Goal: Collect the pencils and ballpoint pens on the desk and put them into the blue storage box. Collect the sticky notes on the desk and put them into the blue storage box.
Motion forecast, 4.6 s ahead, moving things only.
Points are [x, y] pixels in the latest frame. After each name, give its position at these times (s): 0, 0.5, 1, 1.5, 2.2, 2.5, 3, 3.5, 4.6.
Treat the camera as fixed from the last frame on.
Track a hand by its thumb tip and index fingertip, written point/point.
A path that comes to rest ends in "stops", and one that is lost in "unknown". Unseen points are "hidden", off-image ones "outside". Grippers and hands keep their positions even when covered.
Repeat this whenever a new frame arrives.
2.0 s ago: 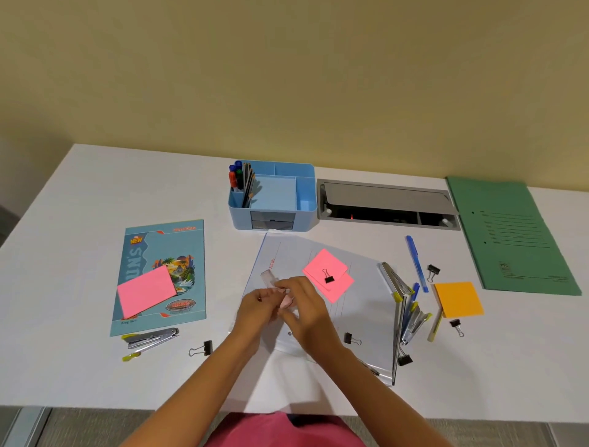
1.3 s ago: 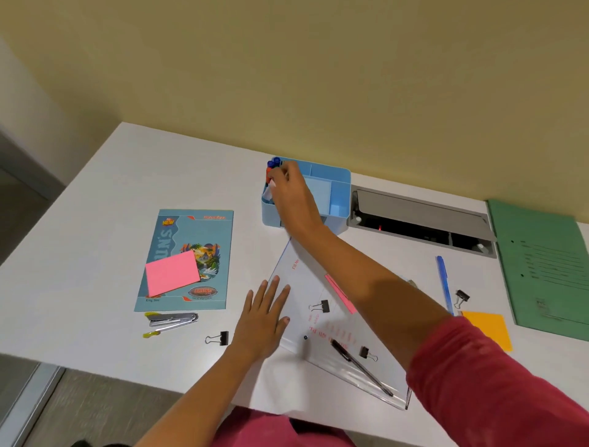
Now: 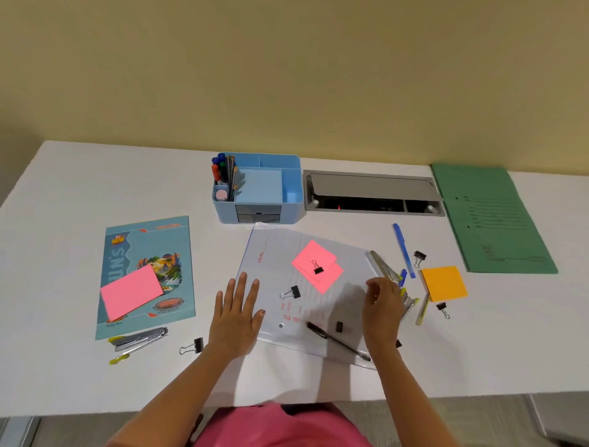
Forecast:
black and grey pencil: [380, 335] [398, 305] [391, 300] [301, 228] [220, 166] [225, 173] stops
pink sticky note pad: [132, 292] [132, 292] [132, 292] [132, 292] [132, 292] [132, 292] [132, 292] [129, 291] [205, 295]
left hand: [261, 308]/[251, 279] [263, 310]/[249, 281] [264, 309]/[251, 281] [262, 308]/[253, 277] [261, 309]/[253, 278] [262, 307]/[254, 283] [263, 308]/[252, 279] [157, 288]/[143, 265] [196, 284]/[191, 280]
right hand: [372, 290]/[368, 285] [393, 313]/[396, 315] [387, 304]/[393, 311] [305, 222]/[309, 227] [237, 163]/[237, 167] [231, 171]/[235, 159] [254, 190]/[255, 184] [310, 272]/[307, 272] [324, 259]/[331, 248]

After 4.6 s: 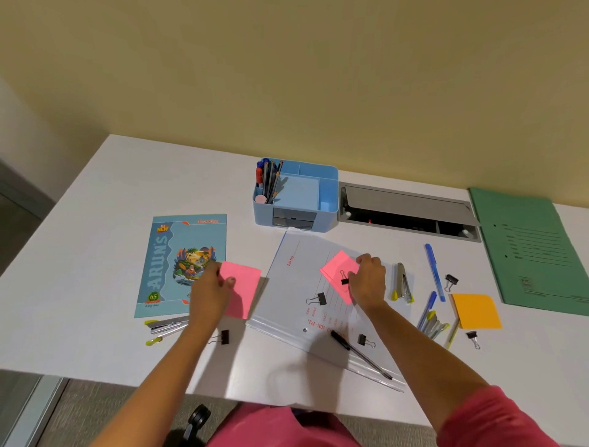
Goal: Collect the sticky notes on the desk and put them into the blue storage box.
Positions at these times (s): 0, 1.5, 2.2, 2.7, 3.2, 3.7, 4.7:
pink sticky note pad: [236, 289] [291, 293] [290, 301] [285, 297] [299, 295] [307, 299] [329, 300]
pink sticky note pad: [346, 288] [309, 287] [294, 295] [289, 292] [304, 295] [314, 300] [341, 300]
pink sticky note pad: [339, 270] [339, 270] [340, 283] [363, 266] [305, 294] [310, 298] [335, 299]
orange sticky note pad: [477, 312] [477, 312] [477, 312] [477, 312] [477, 312] [477, 312] [481, 298]
left hand: [230, 277]/[225, 273] [280, 286]/[283, 281] [278, 289]/[278, 283] [271, 286]/[271, 278] [281, 287]/[288, 280] [295, 287]/[295, 278] [317, 286]/[320, 283]
right hand: [352, 269]/[360, 260] [318, 286]/[329, 286] [343, 297]/[361, 283] [372, 280]/[369, 281] [318, 310]/[323, 297] [339, 298]/[340, 282] [480, 310]/[483, 309]

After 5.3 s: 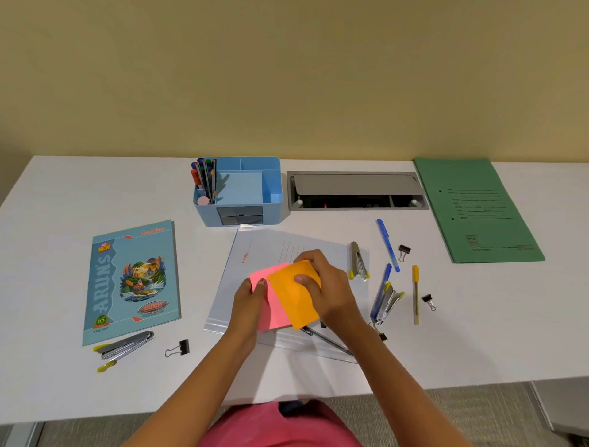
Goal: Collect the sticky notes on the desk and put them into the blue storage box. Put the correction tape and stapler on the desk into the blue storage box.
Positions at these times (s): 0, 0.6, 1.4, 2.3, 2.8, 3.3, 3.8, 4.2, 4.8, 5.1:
pink sticky note pad: [271, 298] [261, 282] [251, 269] [273, 169] [269, 178] [273, 181] [263, 187] stops
pink sticky note pad: [271, 297] [261, 282] [251, 269] [274, 170] [269, 178] [273, 182] hidden hidden hidden hidden
pink sticky note pad: [271, 296] [261, 282] [251, 268] [274, 170] [269, 179] [274, 182] hidden hidden hidden hidden
orange sticky note pad: [296, 292] [262, 286] [251, 271] [272, 169] [267, 178] [269, 184] [270, 189] stops
black ballpoint pen: [329, 341] [329, 341] [329, 341] [329, 341] [329, 341] [329, 341] [329, 341] [329, 341] [316, 330] [294, 310]
left hand: [261, 278]/[265, 277] [253, 281]/[255, 276] [245, 275]/[243, 269] [248, 257]/[246, 246] [259, 271]/[246, 244] [258, 271]/[246, 243] [246, 285]/[250, 265] [251, 312]/[261, 296] [285, 325]/[293, 315] [299, 303]/[304, 304]
right hand: [300, 274]/[295, 266] [266, 279]/[273, 264] [267, 276]/[269, 268] [290, 172]/[290, 150] [269, 188]/[274, 164] [272, 182]/[280, 171] [297, 243]/[292, 234] [325, 308]/[317, 297] [310, 351]/[317, 343] [304, 318]/[301, 316]

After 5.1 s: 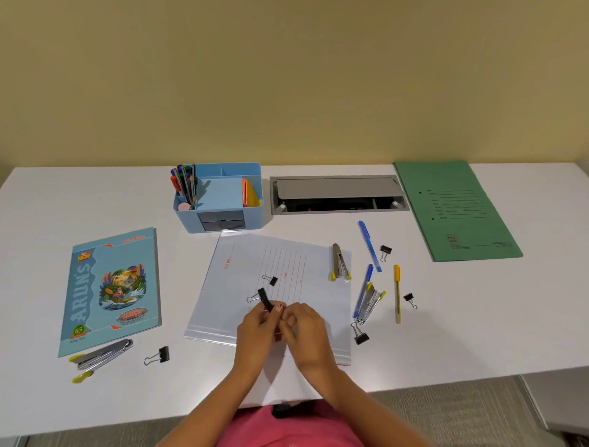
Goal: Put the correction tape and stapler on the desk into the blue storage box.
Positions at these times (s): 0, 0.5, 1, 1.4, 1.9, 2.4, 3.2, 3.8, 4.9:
black ballpoint pen: [274, 312] [266, 304] [255, 300] [269, 300] [270, 300] [267, 309] [273, 304] [260, 287] [252, 231]
dark blue ballpoint pen: [363, 291] [363, 291] [364, 291] [281, 296] [274, 303] [269, 307] [272, 300] [262, 285] [257, 232]
yellow ballpoint pen: [398, 293] [398, 293] [398, 293] [398, 293] [398, 293] [397, 289] [271, 299] [261, 284] [253, 232]
light blue ballpoint pen: [370, 245] [370, 245] [370, 245] [370, 245] [370, 245] [370, 245] [370, 245] [367, 242] [260, 229]
left hand: [278, 304]/[284, 306] [257, 281]/[266, 285] [247, 281]/[259, 286] [264, 276]/[274, 278] [268, 274]/[280, 278] [273, 279]/[283, 286] [277, 281]/[284, 277] [265, 265]/[273, 262] [255, 238]/[252, 222]
right hand: [284, 320]/[282, 318] [371, 275]/[377, 273] [361, 275]/[371, 279] [275, 283]/[280, 285] [313, 276]/[307, 278] [397, 295]/[399, 300] [296, 279]/[293, 285] [376, 259]/[378, 259] [246, 227]/[256, 205]

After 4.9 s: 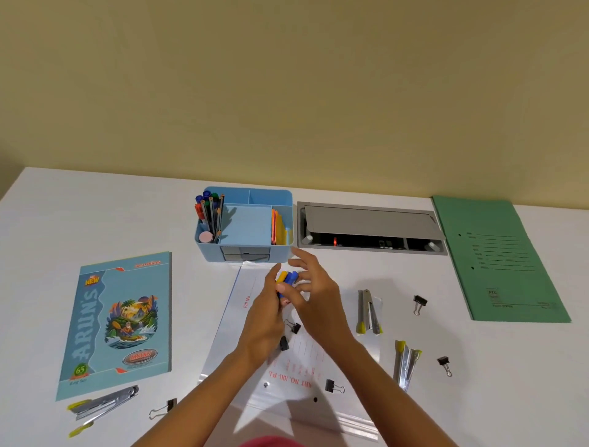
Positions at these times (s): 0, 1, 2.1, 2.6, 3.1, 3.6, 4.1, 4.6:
black ballpoint pen: [284, 285] [278, 272] [229, 191] [235, 192] [240, 187] stops
dark blue ballpoint pen: [288, 283] [280, 273] [231, 191] [238, 194] [246, 188] stops
yellow ballpoint pen: [283, 279] [279, 267] [231, 184] [236, 189] [242, 189] stops
light blue ballpoint pen: [292, 279] [281, 275] [232, 192] [240, 196] [248, 188] stops
left hand: [285, 288]/[282, 266] [271, 280]/[267, 289] [265, 305]/[240, 280] [266, 313]/[240, 285] [266, 310]/[238, 277] [251, 332]/[237, 295] [233, 375]/[234, 352] [241, 378]/[247, 356]
right hand: [279, 280]/[291, 252] [285, 261]/[280, 257] [243, 171]/[233, 172] [246, 182]/[240, 185] [259, 169]/[244, 163] [315, 271]/[307, 266] [336, 359]/[325, 348] [364, 327]/[380, 328]

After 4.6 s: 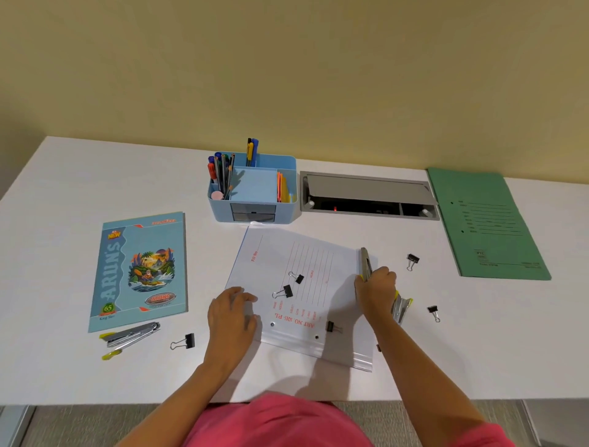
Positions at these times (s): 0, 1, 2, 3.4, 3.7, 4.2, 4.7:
silver stapler with yellow tips: [365, 266] [270, 294] [266, 282] [273, 244] [272, 242] [268, 233] [263, 236]
silver stapler with yellow tips: [400, 309] [400, 309] [374, 273] [285, 167] hidden hidden hidden
left hand: [251, 316]/[255, 298] [276, 290]/[279, 293] [271, 277]/[277, 280] [280, 237]/[277, 237] [280, 236]/[276, 233] [274, 230]/[271, 223] [268, 233]/[267, 228]
right hand: [360, 279]/[375, 280] [339, 295]/[335, 294] [370, 268]/[380, 264] [284, 173]/[288, 156] [284, 169]/[287, 154] [280, 167]/[265, 168] [281, 177]/[269, 178]

